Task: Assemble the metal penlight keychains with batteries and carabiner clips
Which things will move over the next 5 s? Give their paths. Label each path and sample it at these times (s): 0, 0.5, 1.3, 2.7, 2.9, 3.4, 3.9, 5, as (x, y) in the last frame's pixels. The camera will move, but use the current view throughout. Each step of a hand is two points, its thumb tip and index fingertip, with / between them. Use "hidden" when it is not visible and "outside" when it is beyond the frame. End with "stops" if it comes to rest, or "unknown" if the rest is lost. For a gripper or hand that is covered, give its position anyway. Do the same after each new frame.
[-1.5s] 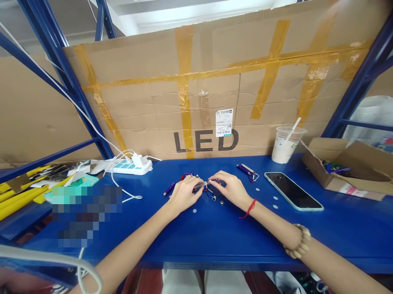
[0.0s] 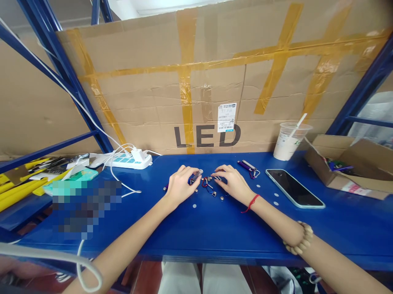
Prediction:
silver metal penlight: (195, 177) (199, 180) (201, 182) stops
left hand: (199, 175)/(200, 172) (203, 179)/(203, 177) (205, 182)/(206, 179) (204, 185)/(197, 192) (204, 186)/(197, 193) (203, 184)/(201, 186) (204, 185)/(203, 186) (205, 186)/(205, 186)
right hand: (214, 178)/(211, 177) (214, 182)/(210, 182) (211, 178)/(207, 178) (212, 191)/(210, 190) (214, 189)/(209, 189) (214, 190)/(206, 189) (214, 189)/(207, 188) (217, 188)/(207, 189)

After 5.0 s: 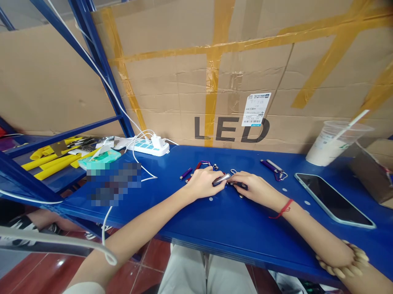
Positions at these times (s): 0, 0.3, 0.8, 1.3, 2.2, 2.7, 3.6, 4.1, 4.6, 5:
left hand: (224, 181)/(223, 180) (225, 181)/(223, 181) (225, 175)/(224, 174) (223, 174)/(221, 171) (223, 176)/(222, 175) (222, 175)/(222, 174) (225, 177)/(222, 177) (226, 177)/(224, 176) (228, 180)/(225, 180) (227, 181)/(225, 180)
right hand: (236, 184)/(225, 183) (237, 184)/(226, 183) (236, 182)/(226, 180) (235, 181)/(228, 179) (233, 185)/(225, 183) (234, 183)/(226, 181) (235, 176)/(228, 174) (234, 179)/(228, 175) (237, 178)/(229, 173) (238, 179)/(228, 172)

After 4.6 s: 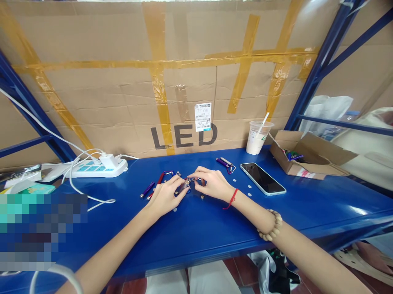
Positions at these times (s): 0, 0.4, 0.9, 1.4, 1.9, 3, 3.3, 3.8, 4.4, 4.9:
left hand: (187, 187)/(186, 187) (187, 187)/(186, 186) (188, 188)/(186, 185) (189, 188)/(186, 184) (183, 182)/(186, 181) (187, 185)/(184, 181) (186, 184)/(183, 181) (184, 184)/(184, 180) (185, 186)/(185, 190) (188, 193)/(185, 195)
right hand: (196, 182)/(188, 179) (197, 183)/(188, 178) (198, 180)/(190, 176) (196, 178)/(191, 177) (197, 179)/(191, 176) (192, 180)/(191, 181) (191, 182)/(190, 183) (190, 184)/(188, 182) (189, 182)/(190, 184) (191, 190)/(195, 189)

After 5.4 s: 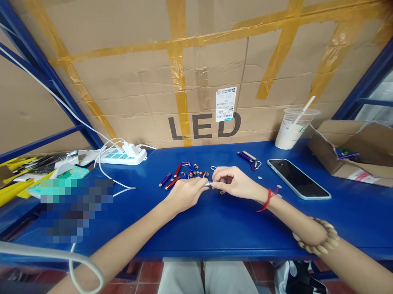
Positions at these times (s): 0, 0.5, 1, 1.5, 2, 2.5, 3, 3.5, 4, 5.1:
silver metal penlight: (207, 185) (207, 186) (205, 177) (208, 183) (208, 178) (207, 184) (202, 176) (206, 183) (208, 187) (206, 183)
left hand: (208, 186)/(203, 188) (209, 189)/(204, 188) (207, 181)/(208, 180) (205, 184)/(208, 181) (206, 181)/(211, 175) (208, 186)/(213, 180) (204, 178)/(207, 176) (207, 185)/(211, 186) (208, 188)/(213, 189) (205, 184)/(208, 182)
right hand: (210, 184)/(215, 188) (210, 184)/(212, 193) (210, 174)/(215, 185) (210, 180)/(217, 193) (211, 176)/(217, 190) (209, 182)/(216, 198) (212, 176)/(210, 173) (210, 183)/(213, 183) (210, 183)/(213, 185) (205, 180)/(211, 185)

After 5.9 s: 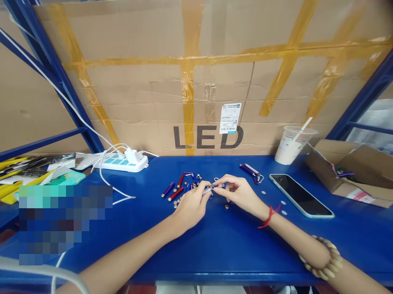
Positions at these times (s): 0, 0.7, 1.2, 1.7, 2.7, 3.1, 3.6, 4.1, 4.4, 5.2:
left hand: (209, 191)/(212, 188) (213, 197)/(216, 196) (214, 199)/(216, 195) (212, 197)/(214, 192) (209, 191)/(214, 187) (209, 191)/(214, 187) (212, 196)/(216, 196) (211, 196)/(215, 192) (211, 193)/(216, 189) (207, 187)/(211, 184)
right hand: (215, 189)/(213, 187) (216, 194)/(218, 192) (217, 195)/(219, 196) (216, 192)/(219, 194) (215, 193)/(215, 191) (216, 192)/(213, 189) (215, 193)/(216, 193) (215, 195)/(217, 200) (215, 193)/(217, 198) (217, 186)/(214, 182)

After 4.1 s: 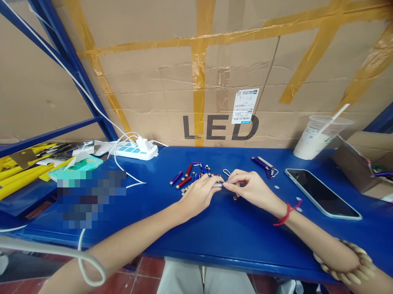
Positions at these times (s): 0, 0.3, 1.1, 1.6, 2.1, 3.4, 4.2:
silver metal penlight: (217, 185) (219, 183) (215, 176) (220, 178) (219, 180) (211, 182) (210, 180)
left hand: (219, 186)/(223, 182) (219, 183)/(224, 179) (215, 177)/(219, 174) (220, 180)/(224, 179) (221, 181)/(227, 180) (217, 183)/(217, 180) (216, 182)/(216, 179)
right hand: (223, 185)/(225, 190) (223, 183)/(224, 188) (226, 176)/(222, 172) (229, 180)/(227, 176) (227, 181)/(224, 177) (222, 183)/(220, 181) (225, 177)/(221, 178)

